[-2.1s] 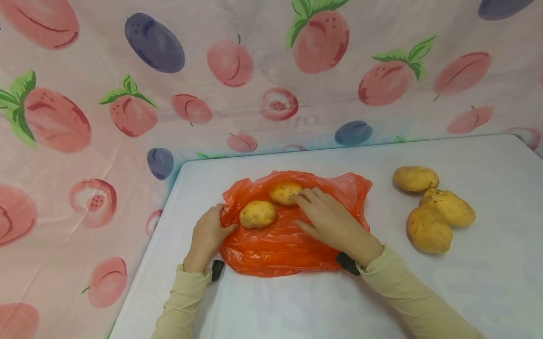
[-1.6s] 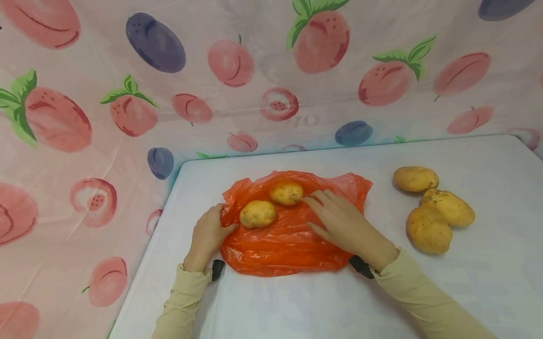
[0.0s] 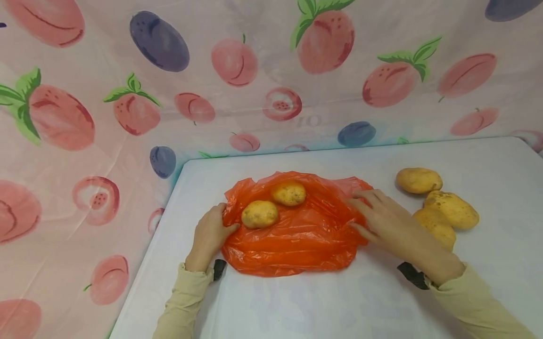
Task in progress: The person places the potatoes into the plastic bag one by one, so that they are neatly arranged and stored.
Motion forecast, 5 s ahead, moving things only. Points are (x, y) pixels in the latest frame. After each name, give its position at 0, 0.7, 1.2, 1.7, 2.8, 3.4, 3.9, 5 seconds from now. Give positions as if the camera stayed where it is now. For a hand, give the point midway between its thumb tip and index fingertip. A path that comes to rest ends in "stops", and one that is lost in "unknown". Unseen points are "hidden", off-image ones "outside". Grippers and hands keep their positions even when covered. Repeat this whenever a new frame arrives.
rounded yellow-brown potato: (436, 229) (436, 229) (436, 229) (436, 229) (426, 225) (419, 220) (410, 211) (392, 198)
right hand: (350, 214) (371, 211) (390, 214) (405, 217) (410, 223) (405, 220) (398, 213) (380, 201)

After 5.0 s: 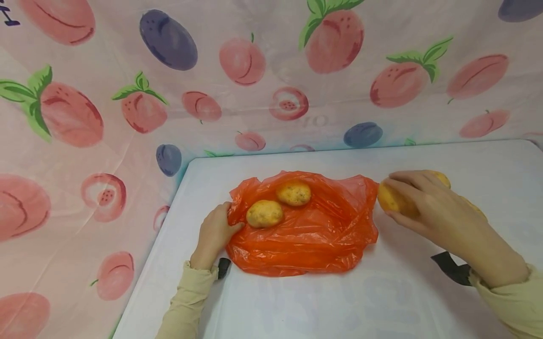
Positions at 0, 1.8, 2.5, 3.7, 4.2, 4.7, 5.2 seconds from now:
rounded yellow-brown potato: (400, 200) (349, 199) (334, 204) (322, 211) stops
right hand: (387, 202) (338, 202) (324, 209) (311, 215) stops

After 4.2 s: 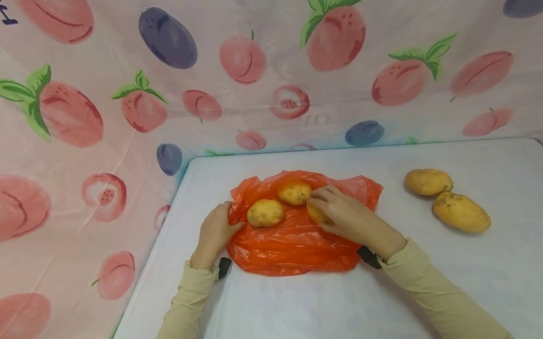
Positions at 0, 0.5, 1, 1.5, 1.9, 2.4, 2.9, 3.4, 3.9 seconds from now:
right hand: (313, 215) (314, 216) (314, 216) (318, 216) (328, 214) (344, 213) (359, 210) (369, 208) (389, 208)

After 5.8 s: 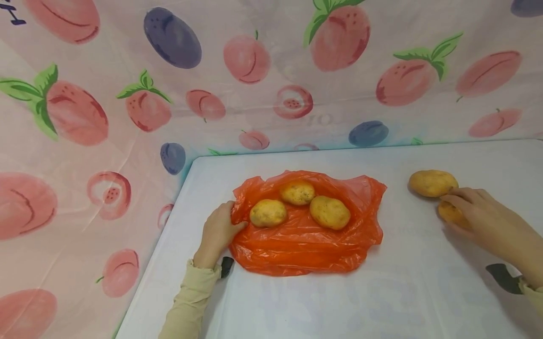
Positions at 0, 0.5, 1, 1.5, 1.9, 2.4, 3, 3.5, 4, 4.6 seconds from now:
long speckled yellow potato: (465, 216) (466, 215) (467, 214) (468, 214) (467, 213) (460, 210) (449, 206) (435, 201) (424, 196) (405, 191)
right hand: (445, 216) (448, 216) (449, 215) (451, 214) (449, 215) (443, 214) (431, 212) (418, 208) (405, 200) (386, 193)

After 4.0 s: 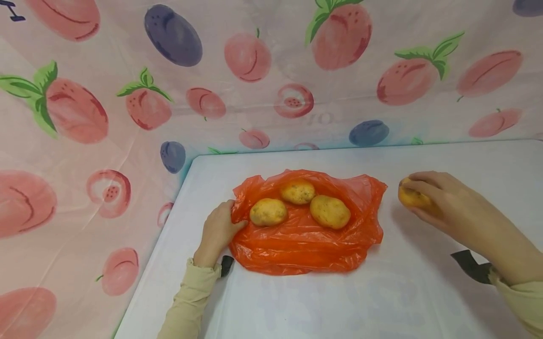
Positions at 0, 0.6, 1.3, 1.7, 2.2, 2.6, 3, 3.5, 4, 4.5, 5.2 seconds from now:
long speckled yellow potato: (425, 196) (406, 190) (384, 189) (375, 193) (356, 197) (340, 201) (330, 207) (317, 210) (304, 216) (299, 225) (295, 234)
right hand: (405, 199) (387, 193) (365, 197) (358, 199) (339, 203) (325, 206) (313, 211) (302, 216) (290, 223) (285, 230) (281, 240)

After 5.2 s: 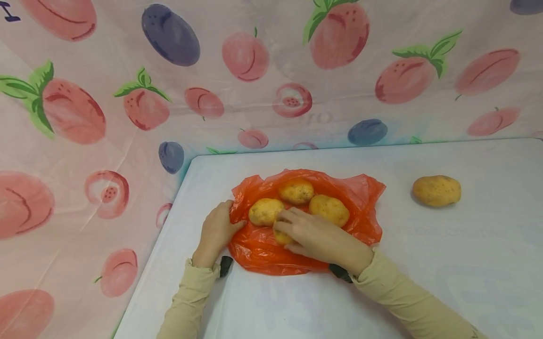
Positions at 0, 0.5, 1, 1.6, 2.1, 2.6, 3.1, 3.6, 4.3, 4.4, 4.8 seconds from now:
right hand: (280, 239) (276, 242) (274, 241) (279, 238) (295, 233) (312, 229) (331, 224) (347, 220) (365, 217) (368, 216) (380, 213)

